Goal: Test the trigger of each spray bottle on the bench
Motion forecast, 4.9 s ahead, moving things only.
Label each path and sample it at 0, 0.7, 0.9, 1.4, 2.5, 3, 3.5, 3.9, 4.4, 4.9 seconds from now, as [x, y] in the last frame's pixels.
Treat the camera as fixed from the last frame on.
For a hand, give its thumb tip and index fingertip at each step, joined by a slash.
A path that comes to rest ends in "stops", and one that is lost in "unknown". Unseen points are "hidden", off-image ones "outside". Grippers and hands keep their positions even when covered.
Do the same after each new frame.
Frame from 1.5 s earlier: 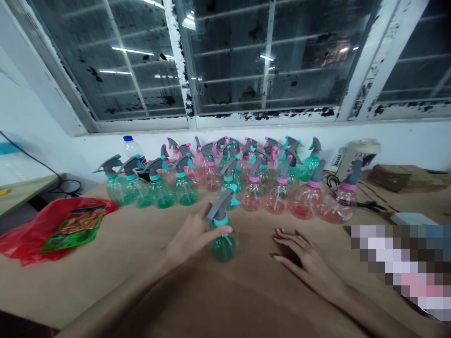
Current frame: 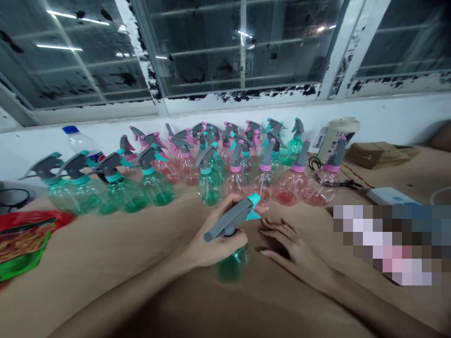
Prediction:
left hand: [240, 234]/[252, 215] [240, 227]/[248, 220] [240, 224]/[249, 222] [238, 225]/[237, 224] [238, 228]/[232, 227] [239, 228]/[233, 227] [240, 225]/[239, 224] [250, 225]/[250, 223] [250, 226]/[254, 211] [253, 231]/[256, 212]

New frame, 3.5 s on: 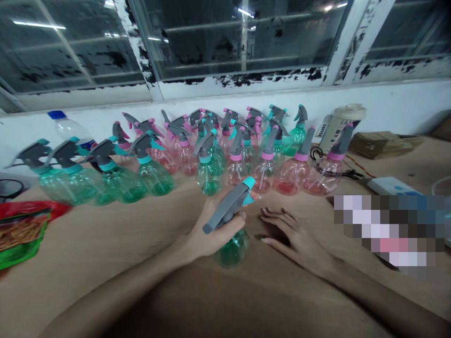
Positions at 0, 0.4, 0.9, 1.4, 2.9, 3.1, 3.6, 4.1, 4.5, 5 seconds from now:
green spray bottle with grey trigger head: [230, 232] [231, 232] [232, 232] [231, 233] [232, 235] [231, 233] [232, 234] [234, 235] [232, 239] [179, 204]
left hand: [241, 214]/[240, 212] [251, 213]/[251, 211] [252, 214]/[256, 199] [254, 219]/[257, 201] [253, 214]/[254, 212] [253, 211]/[252, 210] [255, 218]/[251, 210] [253, 215]/[247, 191] [244, 232]/[232, 200] [177, 196]/[174, 187]

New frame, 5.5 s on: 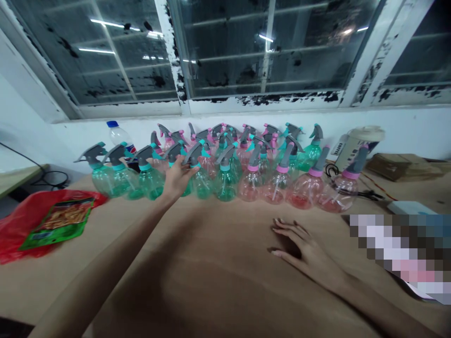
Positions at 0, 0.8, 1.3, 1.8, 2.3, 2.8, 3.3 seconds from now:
green spray bottle with grey trigger head: [225, 177] [225, 177] [227, 177] [230, 206] [236, 215] stops
left hand: [198, 168]/[193, 161] [197, 177]/[183, 158] [238, 184]/[233, 171] [239, 227]/[241, 195] [225, 224]/[219, 193] [246, 199]/[248, 186] [244, 200]/[250, 200]

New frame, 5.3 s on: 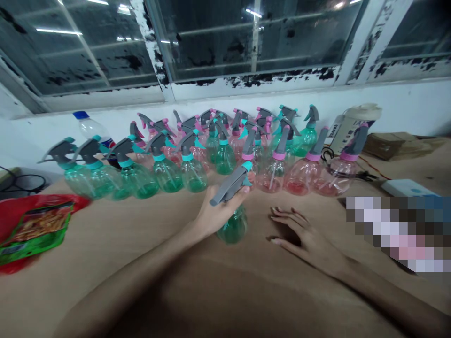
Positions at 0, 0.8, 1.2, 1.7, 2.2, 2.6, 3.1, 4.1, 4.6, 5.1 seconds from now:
green spray bottle with grey trigger head: [231, 212] [232, 212] [232, 212] [231, 215] [232, 214] [231, 215] [233, 215] [234, 214] [234, 215] [218, 186]

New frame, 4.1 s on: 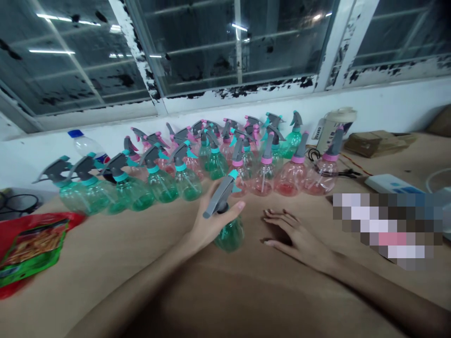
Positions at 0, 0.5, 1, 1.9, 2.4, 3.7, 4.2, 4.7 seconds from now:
green spray bottle with grey trigger head: [225, 220] [227, 221] [211, 193] [212, 175] stops
pink spray bottle with grey trigger head: [239, 174] [239, 174] [239, 174] [239, 174] [239, 174] [236, 174] [233, 222] [231, 229]
left hand: [242, 201]/[235, 181] [233, 214]/[227, 198] [217, 186]/[207, 185] [213, 167]/[209, 168] [212, 168]/[207, 167] [242, 163]/[235, 151] [235, 216]/[229, 198] [246, 219]/[232, 186]

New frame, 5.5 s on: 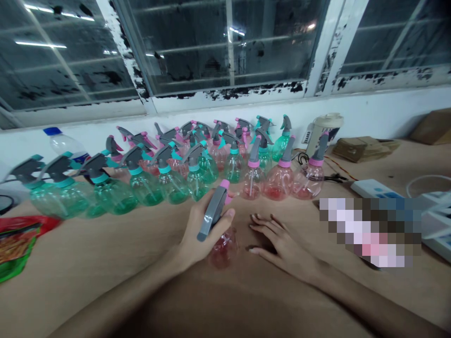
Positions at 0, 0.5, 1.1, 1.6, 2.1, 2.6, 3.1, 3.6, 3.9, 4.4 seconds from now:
left hand: [231, 209]/[233, 197] [233, 208]/[234, 206] [233, 210]/[233, 205] [237, 211]/[235, 201] [236, 208]/[232, 202] [234, 207]/[232, 208] stops

